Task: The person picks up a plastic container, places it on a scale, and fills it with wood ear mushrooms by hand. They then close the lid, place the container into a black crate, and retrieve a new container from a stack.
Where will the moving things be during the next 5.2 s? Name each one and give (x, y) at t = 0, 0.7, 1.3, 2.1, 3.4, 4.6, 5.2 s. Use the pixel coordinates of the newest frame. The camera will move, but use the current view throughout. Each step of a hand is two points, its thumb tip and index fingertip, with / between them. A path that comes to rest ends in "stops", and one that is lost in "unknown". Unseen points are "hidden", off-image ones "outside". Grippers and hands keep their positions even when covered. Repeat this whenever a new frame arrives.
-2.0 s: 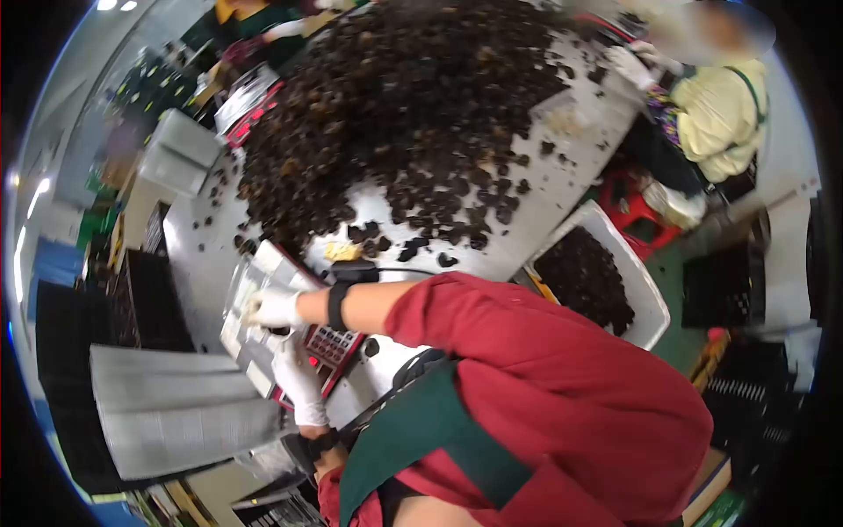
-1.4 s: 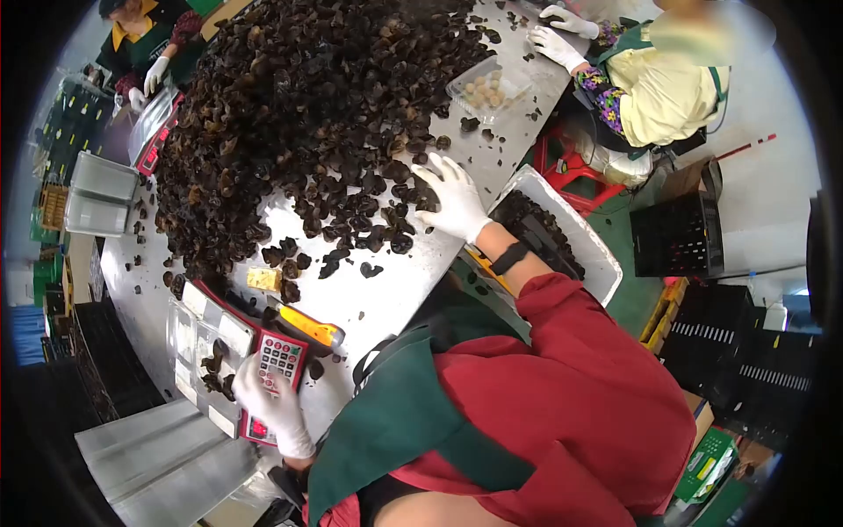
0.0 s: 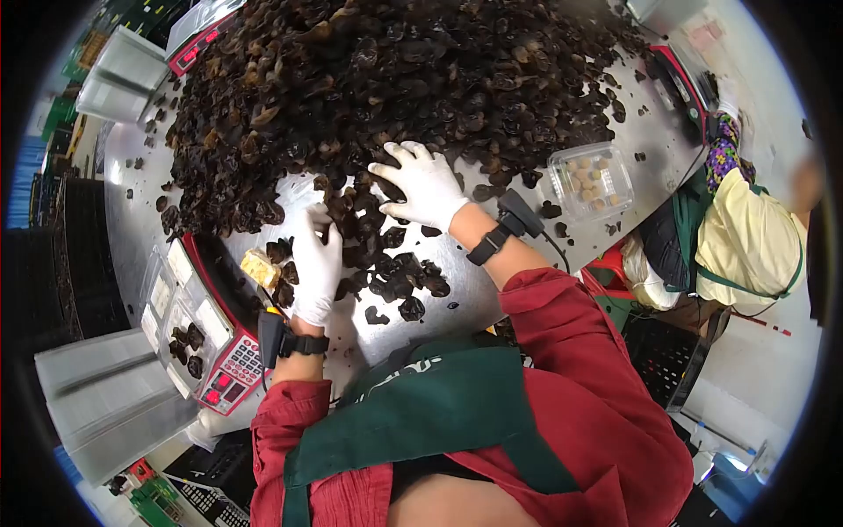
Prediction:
handful of wood ear mushrooms: hidden (316, 188) (220, 351) (181, 358) hidden hidden hidden
handful of wood ear mushrooms: (393, 184) (429, 196) (256, 292) hidden hidden hidden hidden
handful of wood ear mushrooms: hidden hidden hidden hidden (442, 248) (397, 247) (426, 277)
left hand: (331, 226)/(323, 208) (335, 183)/(337, 182) (220, 351)/(201, 335) (194, 360)/(165, 332) (355, 246)/(367, 220) (329, 301)/(328, 278) (402, 306)/(402, 304)
right hand: (390, 200)/(379, 162) (428, 168)/(424, 163) (244, 272)/(236, 277) (194, 356)/(176, 340) (441, 265)/(438, 240) (396, 256)/(394, 249) (425, 289)/(420, 271)

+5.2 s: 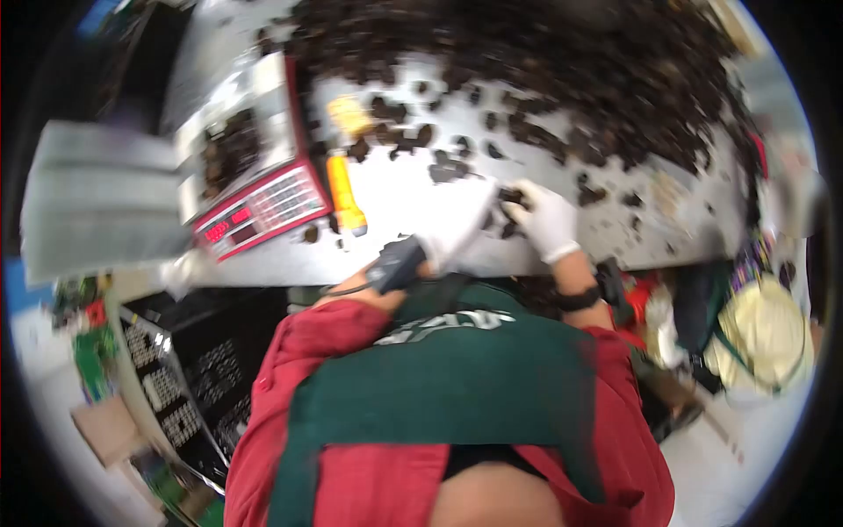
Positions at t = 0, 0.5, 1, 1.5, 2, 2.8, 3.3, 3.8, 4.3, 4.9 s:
clear plastic clamshell container: (234, 145) (234, 145) (234, 145) (234, 145) (234, 145) (234, 145) (234, 145) (234, 145) (267, 138) (250, 146)
handful of wood ear mushrooms: (511, 198) (466, 161) (218, 144) (217, 136) hidden hidden hidden hidden hidden hidden
handful of wood ear mushrooms: hidden hidden hidden hidden hidden hidden hidden (405, 167) (285, 171) (276, 149)
left hand: (490, 203)/(486, 205) (364, 192)/(362, 180) (210, 181)/(192, 138) (193, 181)/(183, 120) (215, 151)/(206, 144) (175, 154)/(177, 146) (157, 163)/(157, 153) (160, 126)/(164, 114) (193, 112)/(184, 96) (182, 206)/(182, 175)
right hand: (508, 205)/(511, 187) (451, 167)/(449, 151) (211, 152)/(215, 131) (207, 104)/(209, 98) (207, 124)/(207, 113) (197, 121)/(200, 118) (180, 117)/(192, 111) (396, 175)/(398, 171) (281, 170)/(261, 137) (259, 150)/(266, 140)

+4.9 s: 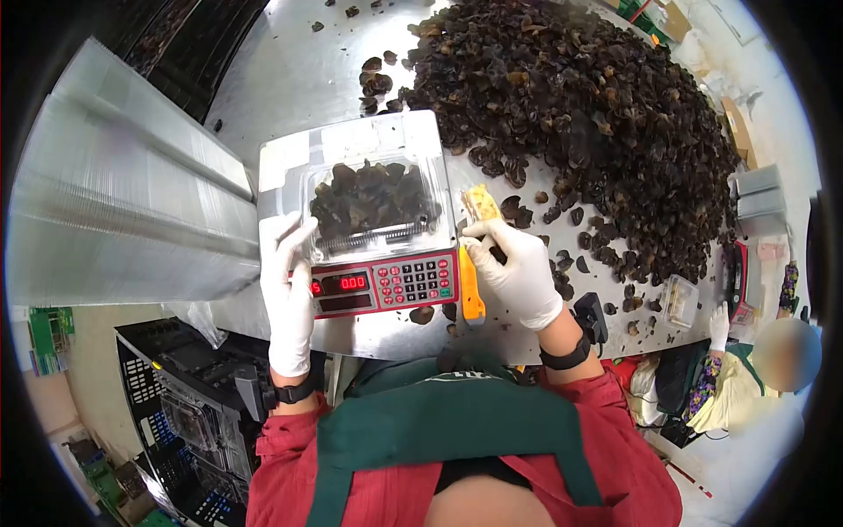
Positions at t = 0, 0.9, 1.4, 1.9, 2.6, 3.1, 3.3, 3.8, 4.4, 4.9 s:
clear plastic clamshell container: (374, 204) (381, 258) (348, 326) (288, 369) (215, 465) hidden hidden hidden hidden hidden
handful of wood ear mushrooms: (493, 253) (497, 315) (461, 399) (403, 454) (307, 440) (420, 389) (445, 396) (539, 382) (606, 345) (604, 311)
left hand: (303, 265)/(316, 224) (342, 335)/(321, 295) (338, 419)/(305, 372) (268, 474)/(224, 435) (210, 477)/(213, 474) (98, 430)/(76, 421) unknown
right hand: (470, 246)/(472, 234) (469, 293)/(477, 304) (425, 403)/(444, 393) (361, 440)/(377, 425) (276, 427)/(275, 425) (400, 364)/(395, 366) (429, 371)/(421, 370) (539, 358)/(522, 361) (602, 340)/(603, 329) (601, 310)/(605, 307)

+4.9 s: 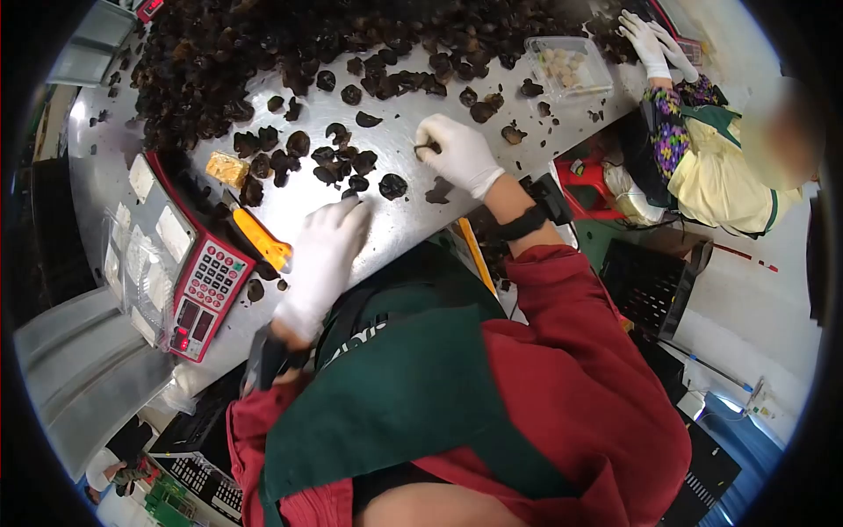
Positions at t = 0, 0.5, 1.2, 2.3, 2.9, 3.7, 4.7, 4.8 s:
handful of wood ear mushrooms: (429, 149) (445, 171) (545, 115) (454, 76) hidden hidden hidden hidden
handful of wood ear mushrooms: hidden (376, 155) (469, 116) (401, 152) (339, 226) (127, 304) (143, 282) (143, 282)
left hand: (363, 231)/(370, 205) (374, 155)/(384, 143) (474, 126)/(485, 87) (398, 140)/(413, 129) (332, 225)/(346, 201) (122, 312)/(115, 300) (327, 184)/(331, 156) (325, 176)/(331, 143)
right hand: (424, 150)/(427, 143) (435, 180)/(443, 164) (532, 113)/(538, 91) (470, 75)/(449, 44) (432, 57)/(446, 47) (136, 308)/(130, 296) (351, 111)/(338, 95) (315, 86)/(296, 65)

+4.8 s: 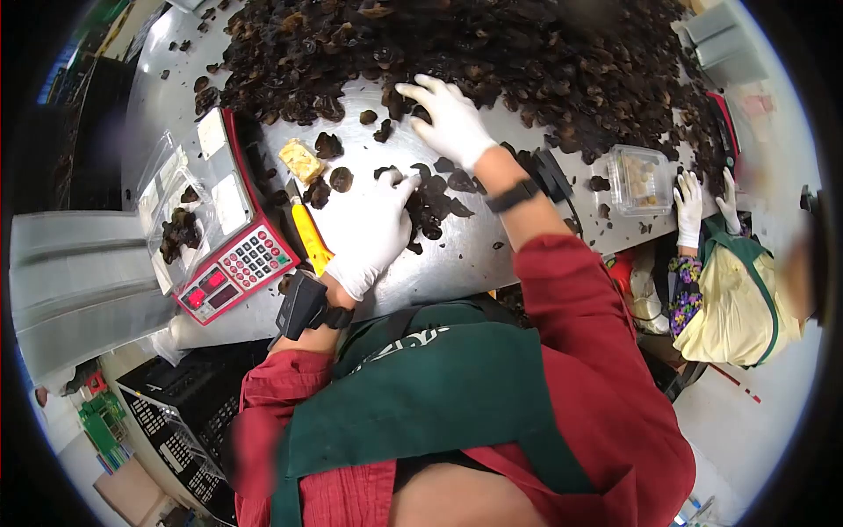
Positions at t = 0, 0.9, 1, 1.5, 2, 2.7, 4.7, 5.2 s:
handful of wood ear mushrooms: (419, 113) (517, 157) (522, 153) (476, 147) (544, 157) (579, 150) (181, 216) hidden
left hand: (401, 212)/(416, 184) (367, 196)/(372, 170) (393, 183)/(404, 165) (378, 156)/(384, 151) (445, 175)/(440, 160) (490, 129)/(486, 123) (191, 234)/(166, 214) (360, 217)/(355, 206)
right hand: (417, 120)/(405, 92) (518, 151)/(503, 141) (532, 138)/(518, 128) (479, 155)/(471, 140) (535, 161)/(536, 131) (575, 133)/(565, 116) (350, 150)/(345, 135) (424, 205)/(418, 187)

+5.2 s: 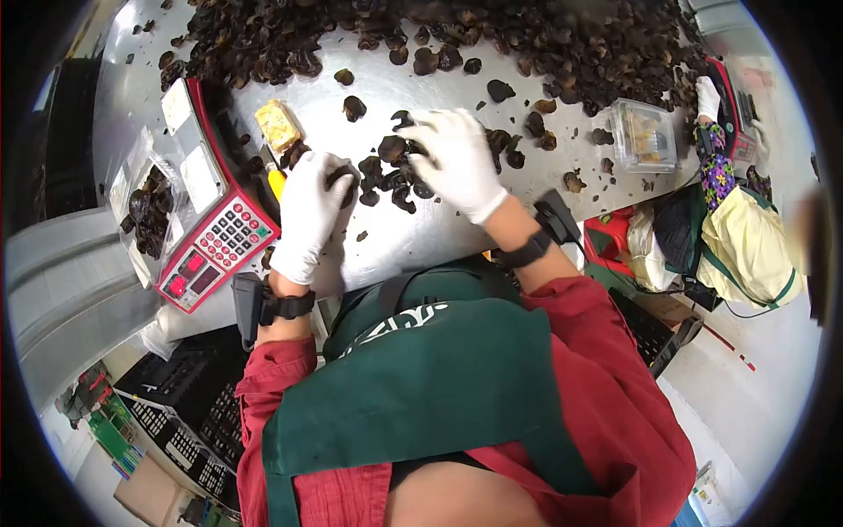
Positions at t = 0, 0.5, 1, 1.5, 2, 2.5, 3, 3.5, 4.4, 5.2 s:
handful of wood ear mushrooms: (342, 182) (268, 206) (364, 167) (371, 158) (482, 134) (433, 134) (512, 143) (542, 103) (113, 250) (147, 221)
handful of wood ear mushrooms: hidden hidden (527, 110) (451, 165) (551, 169) (552, 165) (552, 163) (573, 149) (117, 232) (153, 206)
left hand: (345, 177)/(339, 165) (281, 194)/(282, 184) (365, 168)/(365, 155) (374, 159)/(378, 149) (465, 139)/(471, 124) (435, 139)/(436, 131) (500, 140)/(495, 131) (534, 109)/(524, 96) (124, 233)/(115, 222) (275, 217)/(265, 181)
right hand: (416, 158)/(409, 139) (426, 137)/(418, 130) (528, 95)/(522, 79) (451, 165)/(454, 152) (551, 153)/(541, 160) (533, 161)/(535, 145) (544, 163)/(553, 156) (561, 149)/(570, 145) (129, 217)/(129, 209) (466, 198)/(464, 168)

